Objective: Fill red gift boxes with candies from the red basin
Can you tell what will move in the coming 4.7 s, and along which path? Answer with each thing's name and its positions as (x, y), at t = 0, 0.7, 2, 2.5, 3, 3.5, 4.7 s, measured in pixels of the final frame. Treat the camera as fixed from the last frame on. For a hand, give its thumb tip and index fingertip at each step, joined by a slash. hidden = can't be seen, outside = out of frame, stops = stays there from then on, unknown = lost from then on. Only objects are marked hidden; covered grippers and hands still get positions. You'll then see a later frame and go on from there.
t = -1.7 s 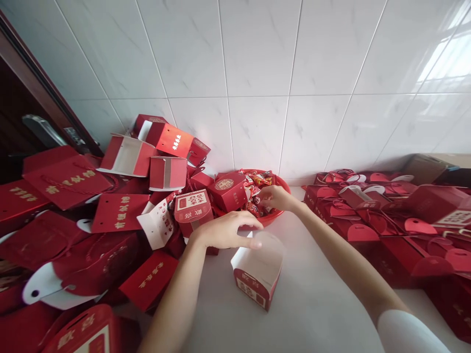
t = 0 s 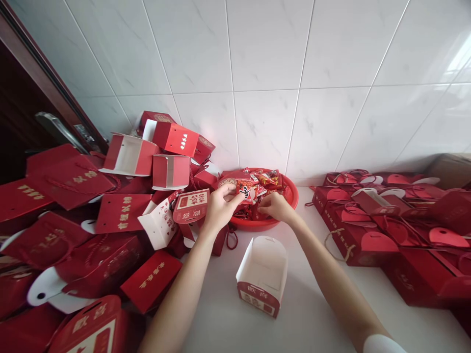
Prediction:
handful of wrapped candies: (246, 192) (249, 191) (242, 190) (242, 190) (242, 190) (251, 197) (270, 212)
red and gold wrapped candy: hidden hidden hidden hidden (273, 210) (265, 285) hidden
left hand: (246, 194)/(241, 189) (251, 187)/(249, 192) (241, 185)/(236, 188) (241, 186)/(237, 188) (241, 185)/(238, 186) (249, 190)/(245, 190) (270, 221)/(268, 199)
right hand: (259, 209)/(260, 213) (258, 200)/(252, 200) (264, 187)/(264, 193) (261, 217)/(259, 214) (262, 203)/(267, 210) (265, 246)/(269, 236) (274, 214)/(272, 203)

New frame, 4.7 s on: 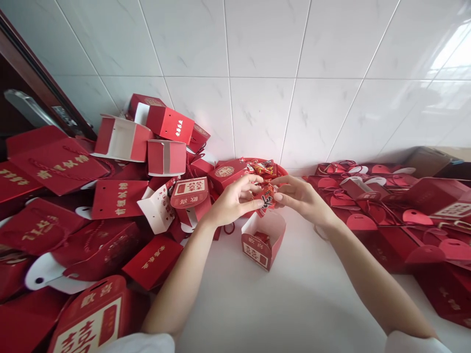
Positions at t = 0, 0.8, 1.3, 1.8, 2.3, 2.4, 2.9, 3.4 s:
red gift box with cream label: (263, 240) (264, 240) (270, 242) (271, 244) (270, 244) (270, 244) (272, 243) (279, 241)
handful of wrapped candies: (266, 195) (269, 225) (271, 242) hidden hidden hidden hidden hidden
left hand: (266, 202)/(265, 183) (247, 226)/(256, 224) (262, 246)/(265, 225) (270, 256)/(268, 236) (264, 244)/(256, 230) (266, 244)/(258, 227) (270, 245)/(266, 232) (275, 235)/(271, 232)
right hand: (271, 196)/(269, 187) (274, 225)/(270, 222) (281, 224)/(278, 214) (278, 224)/(278, 211) (279, 229)/(279, 232) (278, 232)/(277, 234) (275, 246)/(272, 224) (280, 239)/(276, 223)

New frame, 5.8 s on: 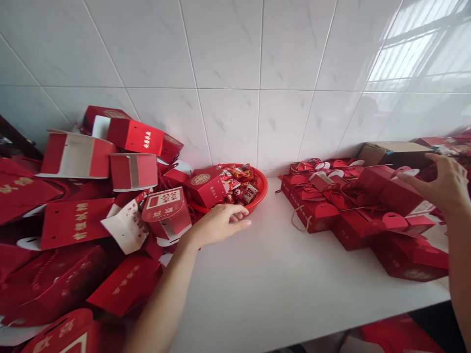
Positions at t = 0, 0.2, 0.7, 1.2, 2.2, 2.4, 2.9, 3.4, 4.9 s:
red gift box with round gold emblem: (207, 186) (207, 186) (204, 184) (219, 174) (243, 246) (244, 246) (245, 242) (240, 241) (237, 243)
left hand: (251, 221)/(248, 217) (239, 205)/(238, 202) (213, 195)/(213, 193) (202, 181)/(202, 181) (231, 244)/(246, 232) (233, 250)/(247, 222) (229, 257)/(234, 221) (219, 252)/(223, 222) (215, 206)/(218, 197)
right hand: (391, 167)/(412, 150) (359, 156)/(362, 148) (215, 171)/(212, 170) (232, 168)/(226, 166) (247, 238)/(234, 243) (240, 240)/(240, 250) (260, 262)/(253, 229) (256, 256)/(246, 226) (225, 197)/(230, 197)

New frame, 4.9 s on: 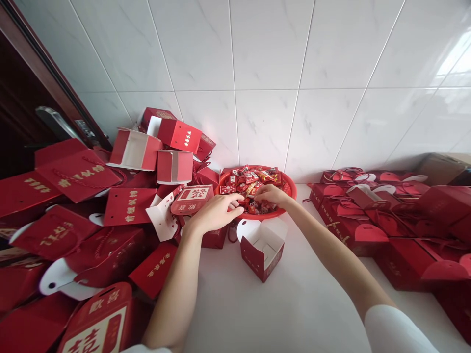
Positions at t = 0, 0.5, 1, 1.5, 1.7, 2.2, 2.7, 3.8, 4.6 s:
handful of wrapped candies: hidden hidden hidden hidden hidden (250, 195) (243, 188) (240, 191) (260, 207)
left hand: (242, 208)/(245, 199) (237, 200)/(241, 192) (232, 194)/(239, 188) (234, 195)/(241, 189) (236, 196)/(242, 190) (244, 199)/(251, 195) (250, 187)/(249, 187) (246, 185)/(241, 184) (257, 194)/(252, 199)
right hand: (252, 199)/(256, 200) (255, 214)/(254, 211) (243, 203)/(244, 199) (250, 189)/(254, 193) (254, 194)/(260, 195) (243, 179)/(250, 177) (248, 190)/(253, 191) (262, 185)/(265, 190) (263, 203)/(260, 200)

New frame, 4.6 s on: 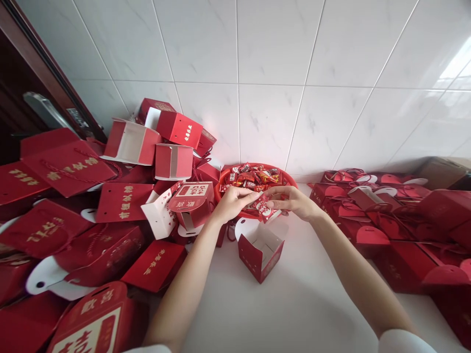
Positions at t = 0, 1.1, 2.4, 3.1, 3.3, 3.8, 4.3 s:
red gift box with round gold emblem: (261, 251) (261, 251) (266, 260) (266, 256) (264, 257) (268, 259) (272, 258)
handful of wrapped candies: (263, 207) (264, 262) (264, 262) (264, 262) hidden hidden hidden
left hand: (259, 193)/(254, 199) (254, 198)/(262, 186) (254, 257)/(260, 238) (257, 255)/(263, 228) (258, 247)/(267, 231) (262, 246)/(273, 230) unknown
right hand: (266, 203)/(262, 200) (264, 205)/(265, 216) (287, 262)/(280, 240) (284, 260)/(280, 234) (282, 261)/(275, 242) (277, 262)/(272, 257) (280, 245)/(280, 235)

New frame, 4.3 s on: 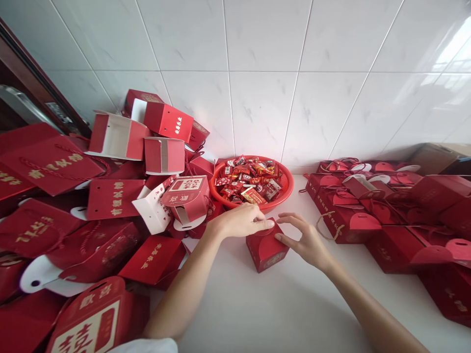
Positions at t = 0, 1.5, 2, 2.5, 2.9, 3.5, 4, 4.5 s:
red gift box with round gold emblem: (266, 246) (434, 183) (425, 197) (429, 199) (435, 203) stops
red gift box with cream label and cord handle: (187, 199) (187, 199) (187, 199) (187, 199) (187, 199) (194, 191) (268, 237) (260, 241)
right hand: (275, 234)/(275, 224) (426, 180)/(439, 170) (414, 188)/(421, 180) unknown

